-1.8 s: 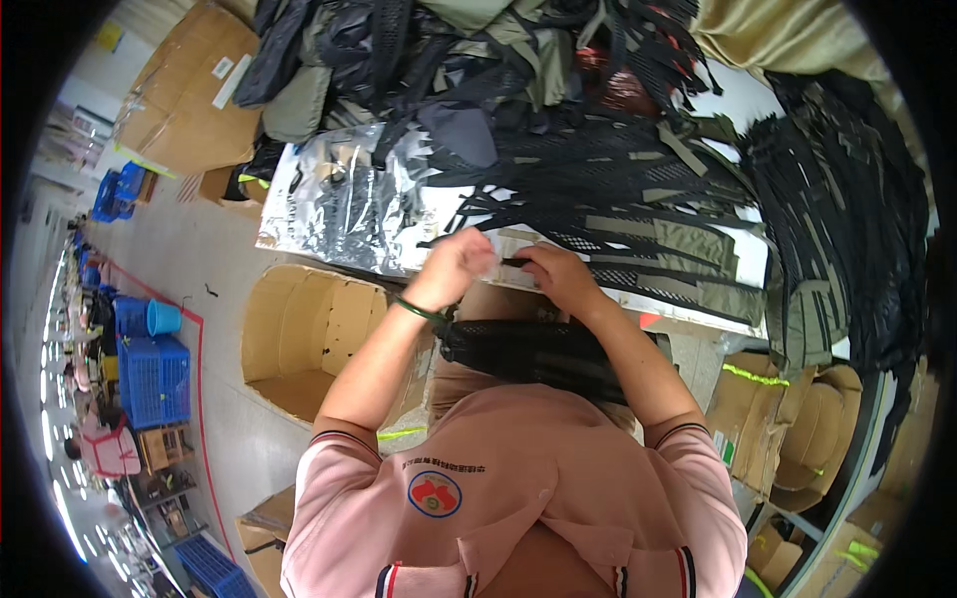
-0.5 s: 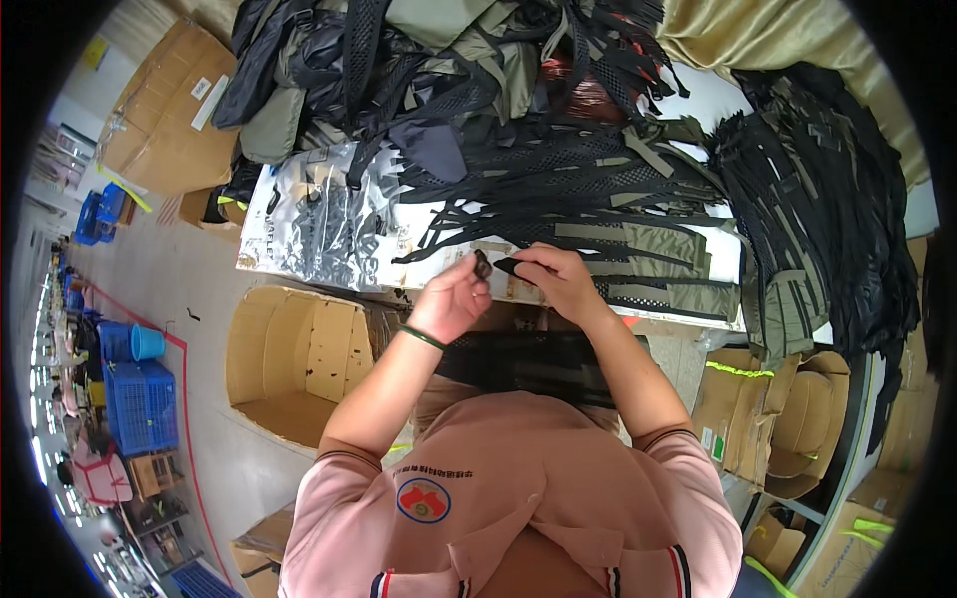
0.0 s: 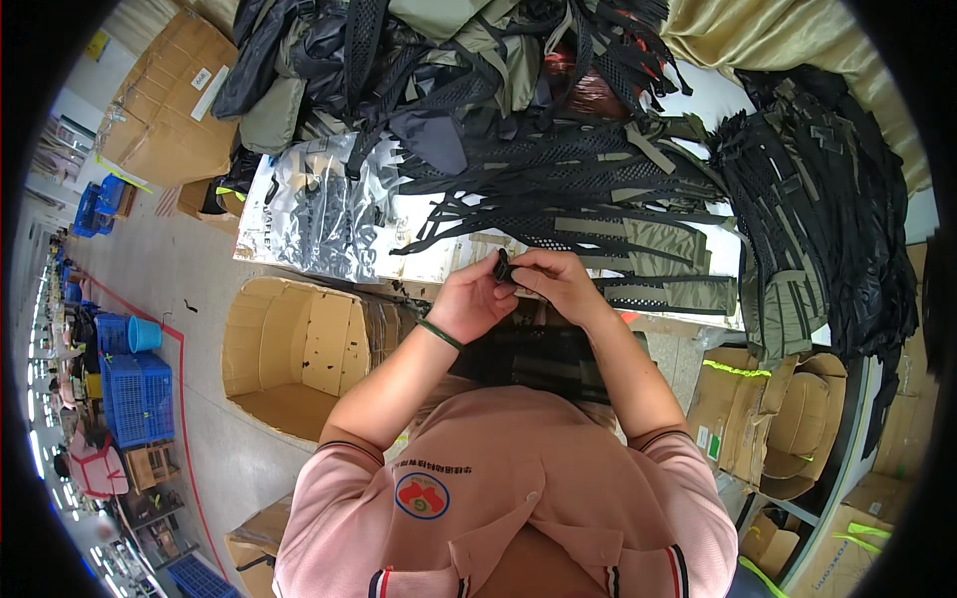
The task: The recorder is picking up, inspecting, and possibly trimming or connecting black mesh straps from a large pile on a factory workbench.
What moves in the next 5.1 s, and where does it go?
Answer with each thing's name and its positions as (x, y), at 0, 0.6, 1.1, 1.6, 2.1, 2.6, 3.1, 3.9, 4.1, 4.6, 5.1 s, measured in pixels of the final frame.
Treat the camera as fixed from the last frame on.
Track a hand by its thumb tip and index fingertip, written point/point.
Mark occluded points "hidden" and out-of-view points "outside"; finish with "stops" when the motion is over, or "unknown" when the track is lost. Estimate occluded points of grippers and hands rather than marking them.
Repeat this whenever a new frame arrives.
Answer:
black mesh and olive shoulder strap: (625, 292) (626, 291) (626, 287) (624, 294) (626, 296) (558, 349) (534, 360) (538, 367) (544, 368) (560, 354) hidden
black mesh and olive shoulder strap: (591, 239) (591, 239) (591, 239) (591, 239) (591, 239) (591, 239) (591, 239) (591, 239) (591, 239) (591, 239) (599, 265)
small black plastic buckle: (502, 268) (507, 273) (511, 270) (530, 269) (530, 288) hidden hidden hidden hidden hidden hidden
left hand: (492, 252)/(500, 260) (496, 260)/(504, 264) (504, 253)/(505, 262) (523, 276)/(518, 268) (528, 304)/(528, 286) (437, 335)/(435, 333) (440, 354)/(438, 349) (433, 365)/(438, 356) (442, 375)/(447, 361) (395, 332)/(383, 333) (530, 255)/(551, 247)
right hand: (521, 275)/(509, 273) (526, 284)/(527, 277) (523, 286)/(519, 279) (523, 283)/(542, 271) (540, 275)/(536, 272) (577, 264)/(576, 245) (570, 274)/(570, 259) (467, 380)/(469, 374) (466, 375)/(467, 368) (475, 357)/(475, 343) (581, 265)/(583, 255)

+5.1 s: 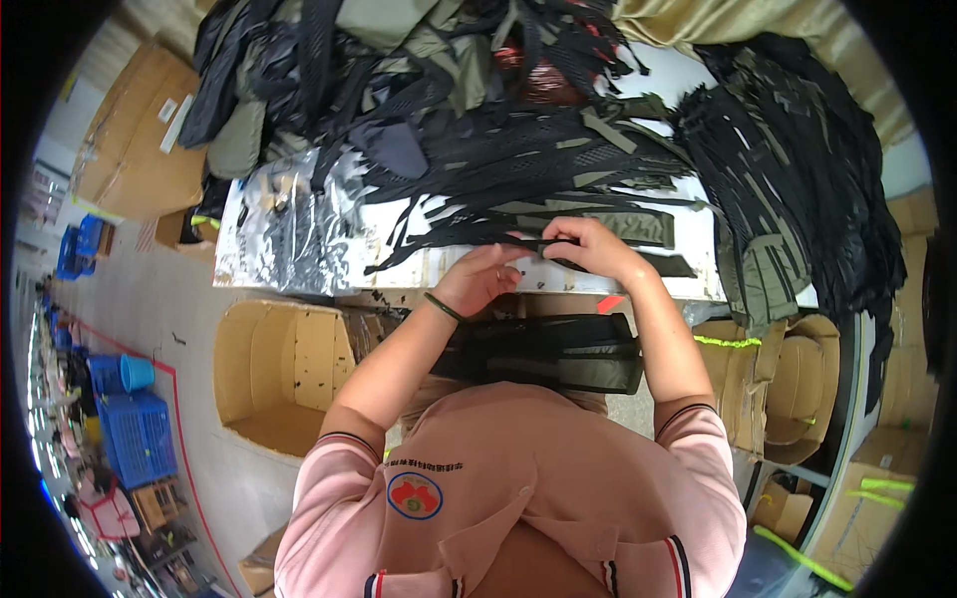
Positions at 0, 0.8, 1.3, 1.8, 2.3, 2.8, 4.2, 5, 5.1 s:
black mesh and olive shoulder strap: (565, 250) (566, 250) (580, 258) (574, 254) (582, 260) (594, 264) (606, 266) (599, 262) (598, 261)
small black plastic buckle: hidden hidden hidden (347, 229) (439, 261) (477, 272) (486, 266) (506, 268) (505, 275)
left hand: (499, 249)/(519, 239) (441, 259)/(434, 261) (347, 231)/(345, 222) (347, 240)/(343, 224) (427, 259)/(438, 245) (466, 260)/(480, 252) (480, 261)/(481, 263) (504, 288)/(501, 268) (511, 296)/(504, 269)
right hand: (551, 253)/(552, 243) (549, 258)/(549, 233) (472, 275)/(470, 269) (467, 267)/(465, 262) (475, 267)/(469, 268) (495, 276)/(487, 277) (504, 282)/(496, 277) (506, 278)/(520, 263) (509, 274)/(523, 260)

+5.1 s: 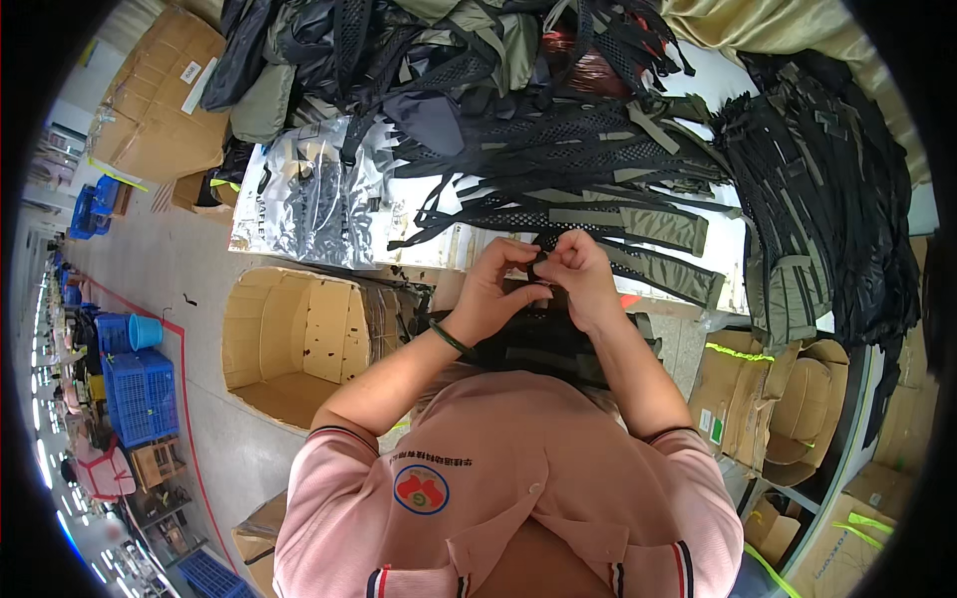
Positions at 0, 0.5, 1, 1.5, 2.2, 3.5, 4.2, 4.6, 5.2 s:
black mesh and olive shoulder strap: (631, 262) (631, 264) (540, 339) (540, 339) hidden hidden hidden hidden hidden
black mesh and olive shoulder strap: (589, 218) (589, 218) (576, 223) (591, 258) (607, 262) (631, 275) (635, 274) (638, 275) (646, 277)
small black plastic buckle: hidden hidden hidden hidden (369, 203) (499, 250) (505, 258) stops
left hand: (540, 288)/(536, 260) (535, 291)/(537, 279) (444, 293)/(436, 257) (464, 257)/(460, 250) (370, 207)/(370, 196) (488, 240)/(499, 247) (492, 246)/(495, 249) (499, 251)/(502, 254) (502, 246)/(511, 250)
right hand: (540, 265)/(555, 253) (545, 270)/(543, 267) (548, 225)/(542, 202) (581, 257)/(585, 248) (493, 259)/(490, 255) (515, 262)/(505, 260) (520, 270)/(525, 270) (525, 278)/(529, 273) (532, 277)/(529, 268)

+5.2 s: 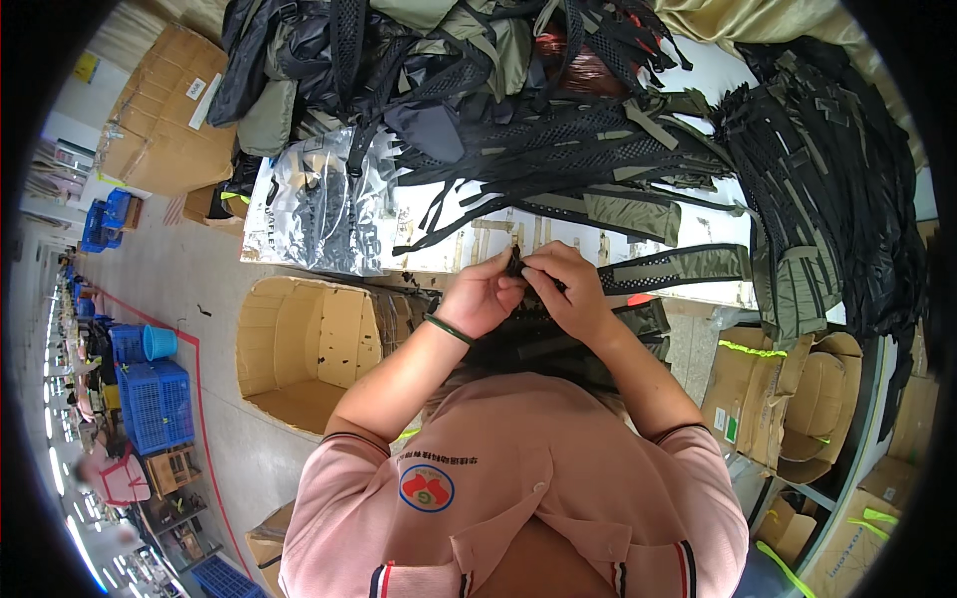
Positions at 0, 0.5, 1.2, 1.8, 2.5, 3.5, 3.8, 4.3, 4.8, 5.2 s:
small black plastic buckle: (514, 262) (518, 264) (523, 273) (517, 274) (513, 275) (529, 252) (537, 258) (543, 267) (540, 276) (544, 281)
left hand: (504, 249)/(512, 252) (508, 252)/(513, 255) (513, 258)/(525, 261) (511, 258)/(527, 257) (508, 259)/(526, 263) (526, 245)/(521, 245) (529, 251)/(522, 248) (548, 286)/(540, 268) (533, 293)/(540, 280) (532, 299)/(543, 289)
right hand: (533, 277)/(530, 269) (535, 281)/(536, 273) (534, 290)/(539, 281) (529, 279)/(533, 272) (531, 284)/(534, 278) (538, 278)/(534, 270) (533, 274)/(551, 261) (546, 270)/(561, 261) (554, 274)/(548, 271) (559, 288)/(554, 285)

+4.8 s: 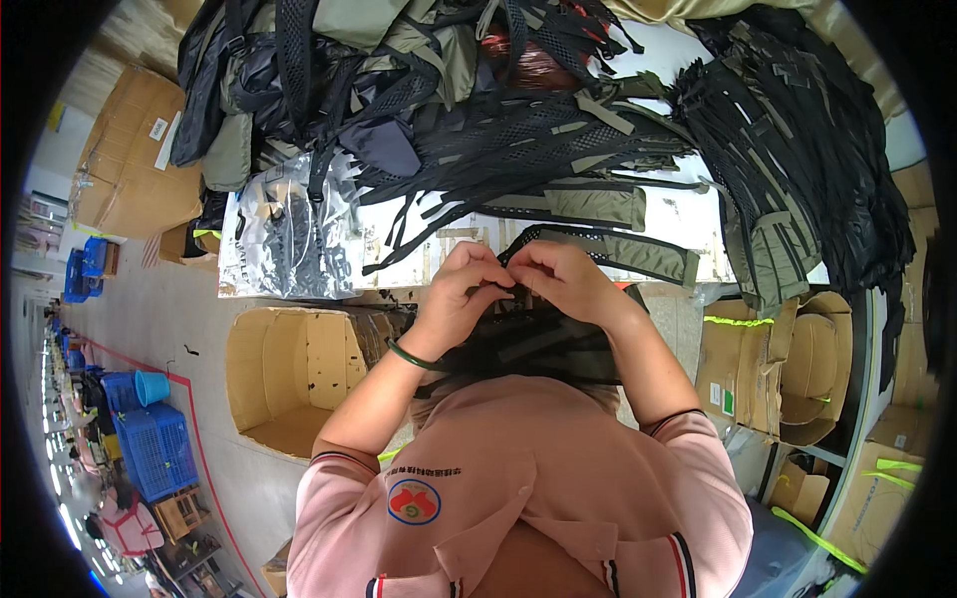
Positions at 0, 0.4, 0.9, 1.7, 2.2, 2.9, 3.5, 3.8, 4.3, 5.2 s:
black mesh and olive shoulder strap: (601, 247) (607, 247) (614, 252) (531, 336) hidden hidden hidden hidden hidden hidden
black mesh and olive shoulder strap: (526, 205) (526, 205) (526, 205) (526, 208) (564, 252) (568, 257) (567, 254) (569, 255) (575, 267) (594, 267)
small black plastic buckle: (508, 278) (513, 283) (526, 286) hidden hidden hidden hidden hidden hidden hidden
small black plastic buckle: hidden hidden hidden hidden hidden hidden (334, 248) (332, 247) (418, 248) (462, 261)
left hand: (504, 295)/(509, 282) (504, 301)/(513, 291) (517, 310)/(517, 293) (479, 255)/(496, 263) (433, 252)/(436, 248) (435, 260)/(431, 260) (343, 261)/(329, 241) (342, 256)/(331, 243) (429, 258)/(427, 244) (467, 279)/(461, 257)
right hand: (522, 274)/(516, 273) (528, 288)/(524, 285) (539, 274)/(538, 268) (567, 221)/(553, 205) (644, 268)/(628, 251) (475, 264)/(469, 254) (454, 269)/(452, 263) (457, 262)/(455, 257) (452, 265)/(446, 266) (477, 264)/(474, 266)

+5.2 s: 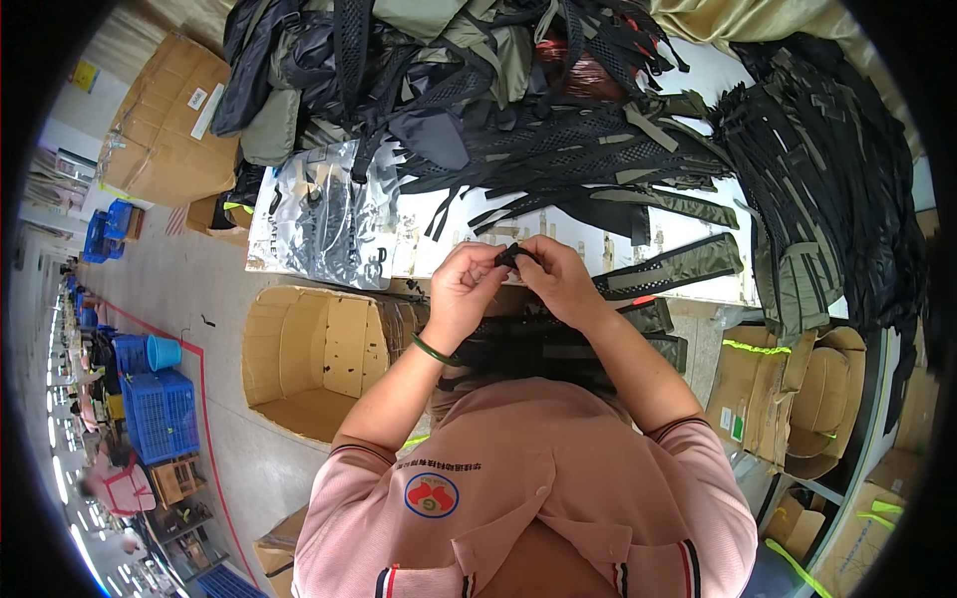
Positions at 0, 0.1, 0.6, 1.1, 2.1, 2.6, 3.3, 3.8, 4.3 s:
black mesh and olive shoulder strap: (631, 278) (632, 280) (637, 279) (644, 286) (639, 269) (641, 275) (573, 342) stops
black mesh and olive shoulder strap: (613, 196) (613, 196) (613, 196) (613, 196) (613, 196) (613, 196) (595, 238) (609, 255) (617, 268)
small black plastic buckle: (504, 259) (506, 258) (510, 269) (526, 264) (541, 275) hidden hidden hidden hidden
left hand: (506, 277)/(503, 254) (507, 276)/(504, 255) (500, 277)/(505, 264) (508, 261)/(516, 254) (545, 288)/(537, 273) (528, 327)/(524, 306) (521, 259)/(545, 263) (478, 246)/(474, 249) (398, 261)/(388, 246)
right hand: (518, 263)/(515, 265) (519, 263)/(516, 268) (522, 281)/(519, 278) (538, 282)/(535, 270) (547, 275)/(558, 261) (553, 281)/(554, 281) (647, 258)/(635, 246) (666, 271)/(660, 261) (516, 263)/(515, 255)

